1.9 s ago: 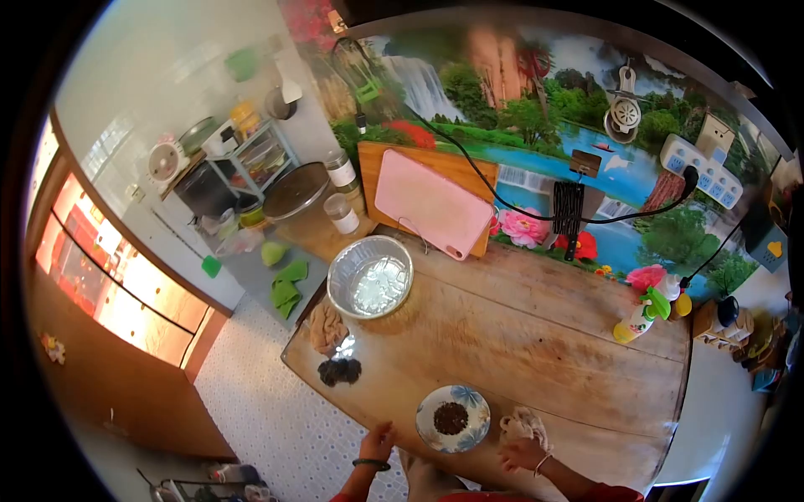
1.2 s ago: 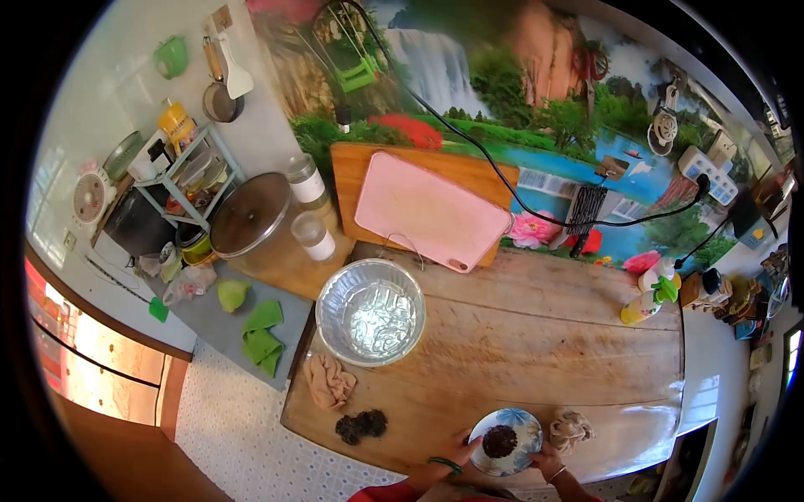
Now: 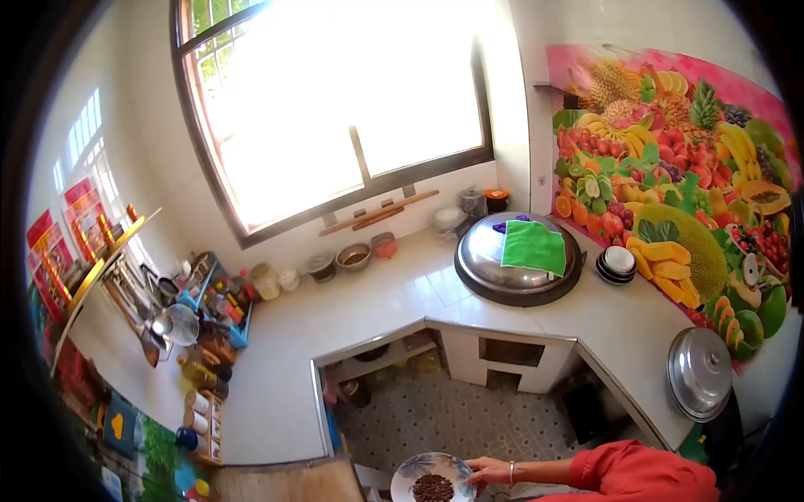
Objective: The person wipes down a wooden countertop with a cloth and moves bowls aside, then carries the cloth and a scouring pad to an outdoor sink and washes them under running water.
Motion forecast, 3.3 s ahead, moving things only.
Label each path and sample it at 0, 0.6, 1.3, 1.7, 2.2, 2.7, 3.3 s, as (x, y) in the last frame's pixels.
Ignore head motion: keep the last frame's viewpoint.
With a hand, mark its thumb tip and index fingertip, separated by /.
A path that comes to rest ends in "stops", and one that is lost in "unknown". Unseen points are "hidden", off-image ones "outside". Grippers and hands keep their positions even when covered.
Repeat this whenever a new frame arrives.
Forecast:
blue floral bowl with brown bits: (433, 483) (391, 299) (358, 228) (388, 229) (417, 239) (380, 234) hidden
left hand: outside/(403, 501) (383, 348)/(383, 341) (348, 284)/(345, 283) (357, 303)/(357, 305) (359, 315)/(360, 320) (342, 373)/(341, 378) outside
right hand: (465, 480)/(451, 470) (432, 338)/(432, 333) (383, 272)/(382, 272) (413, 256)/(414, 257) (430, 248)/(427, 250) (363, 313)/(360, 320) (317, 475)/(321, 480)

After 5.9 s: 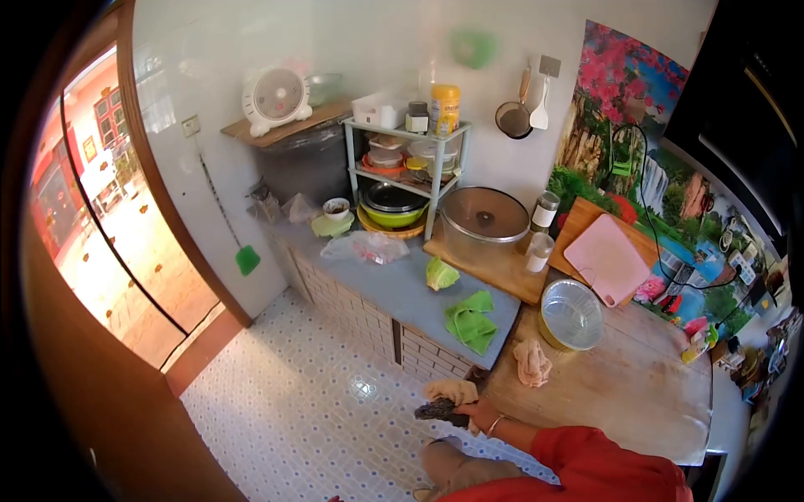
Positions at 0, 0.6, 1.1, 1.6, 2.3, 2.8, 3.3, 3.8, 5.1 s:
beige dishcloth: (451, 393) (266, 340) (185, 296) (171, 266) (121, 246) (155, 206) hidden hidden (214, 146)
steel wool scouring pad: (441, 412) (260, 355) (182, 310) (168, 276) (163, 229) (162, 206) hidden hidden (211, 140)
brown mesh door curtain panel: (88, 257) (88, 257) (88, 257) (88, 257) (80, 232) (86, 264) hidden hidden hidden
brown mesh door curtain panel: (138, 213) (138, 213) (138, 213) (138, 213) (145, 190) (172, 201) (187, 157) (201, 127) (201, 127)

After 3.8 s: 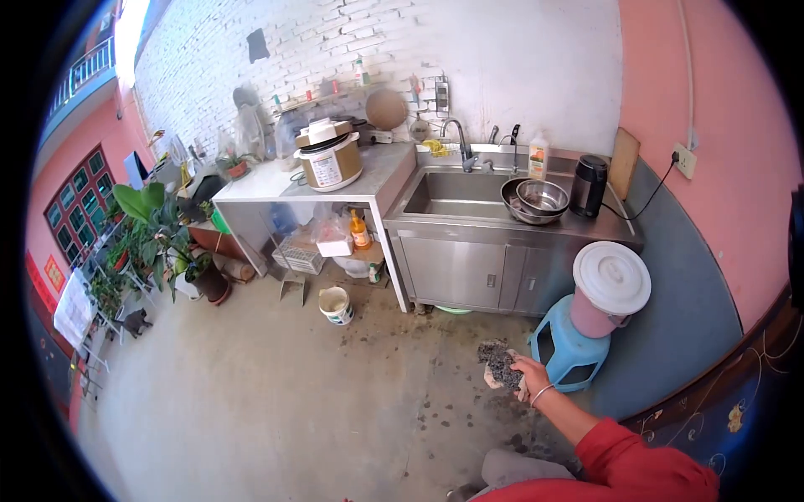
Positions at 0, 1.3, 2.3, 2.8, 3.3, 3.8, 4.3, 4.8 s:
beige dishcloth: hidden (418, 190) (446, 161) (452, 169) (445, 181) (438, 195) (441, 192) (439, 186)
steel wool scouring pad: hidden (440, 199) (379, 164) stops

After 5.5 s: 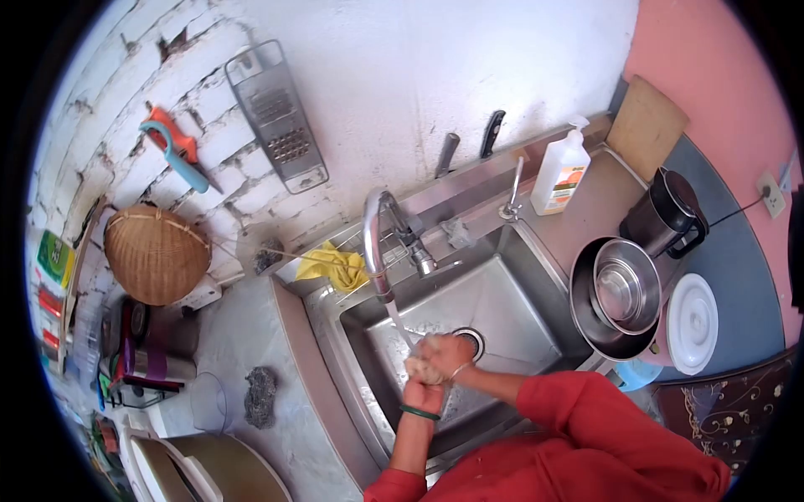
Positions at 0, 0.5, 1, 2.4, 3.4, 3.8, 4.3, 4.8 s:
left hand: (424, 366)/(428, 353) (404, 362)/(419, 355) (406, 360)/(419, 350) (387, 357)/(395, 350) (425, 366)/(438, 356) (419, 362)/(433, 351) (415, 357)/(430, 346) (414, 356)/(435, 349)
right hand: (422, 349)/(428, 352) (410, 352)/(420, 354) (437, 330)/(444, 336) (430, 340)/(428, 344) (425, 349)/(430, 356) (426, 349)/(431, 357) (409, 380)/(422, 378) (416, 368)/(420, 344)

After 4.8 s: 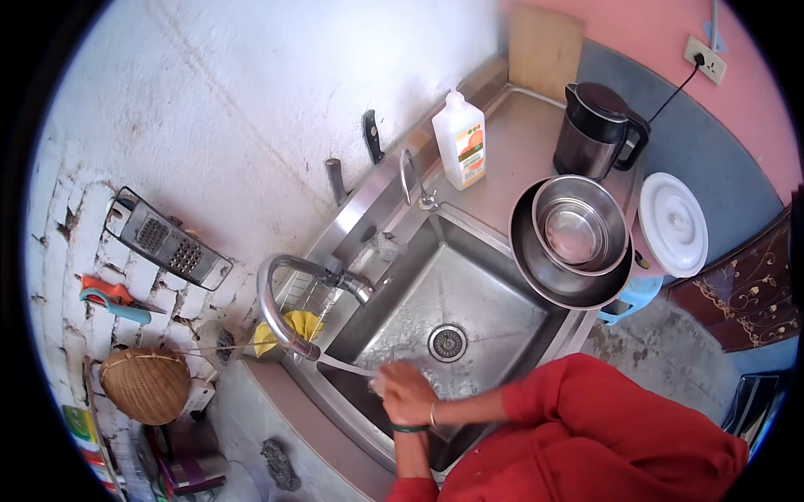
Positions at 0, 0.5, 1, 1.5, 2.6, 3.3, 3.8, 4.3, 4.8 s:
beige dishcloth: (381, 385) (383, 387) (408, 390) (403, 385) (382, 379) (420, 380) (405, 393) (389, 367) (382, 382)
left hand: (383, 383)/(400, 370) (390, 386)/(397, 369) (382, 379)/(407, 365) (370, 378)/(401, 373) (391, 383)/(393, 368) (387, 389)/(399, 376) (372, 383)/(368, 376) (334, 389)/(328, 381) (323, 388)/(319, 378)
right hand: (391, 393)/(385, 370) (391, 376)/(392, 362) (402, 344)/(402, 369) (403, 346)/(394, 361) (383, 388)/(389, 383) (415, 351)/(425, 351) (398, 377)/(397, 374) (432, 326)/(428, 319) (438, 351)/(431, 345)

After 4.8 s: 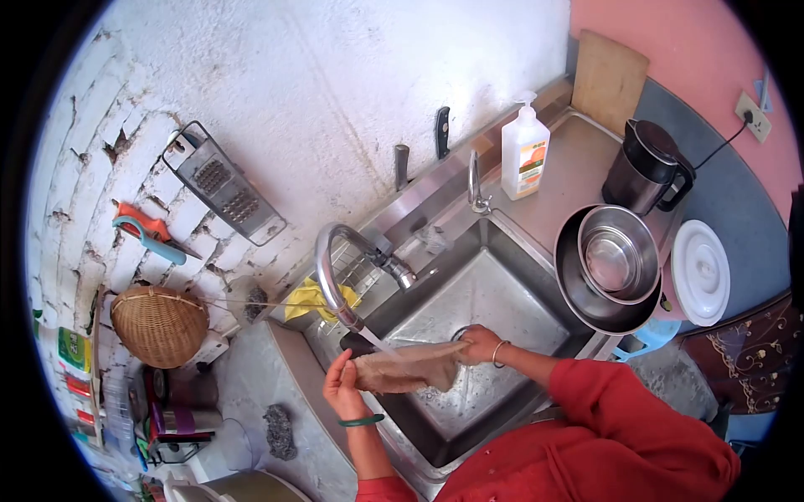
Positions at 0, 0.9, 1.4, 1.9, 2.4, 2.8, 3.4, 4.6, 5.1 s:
beige dishcloth: (408, 368) (414, 373) (410, 377) (423, 376) (419, 351) (427, 348) (435, 372) (416, 362) (424, 370)
left hand: (351, 363)/(349, 352) (425, 367)/(430, 356) (399, 366)/(416, 360) (389, 361)/(401, 356) (383, 369)/(369, 361) (384, 381)/(381, 373) (426, 370)/(437, 358) (411, 362)/(408, 342) (404, 358)/(382, 338)
right hand: (465, 349)/(459, 342) (403, 398)/(407, 391) (402, 390)/(408, 386) (436, 364)/(426, 361) (448, 331)/(445, 330) (446, 314)/(441, 317) (422, 354)/(434, 357) (433, 355)/(411, 326) (420, 349)/(414, 351)

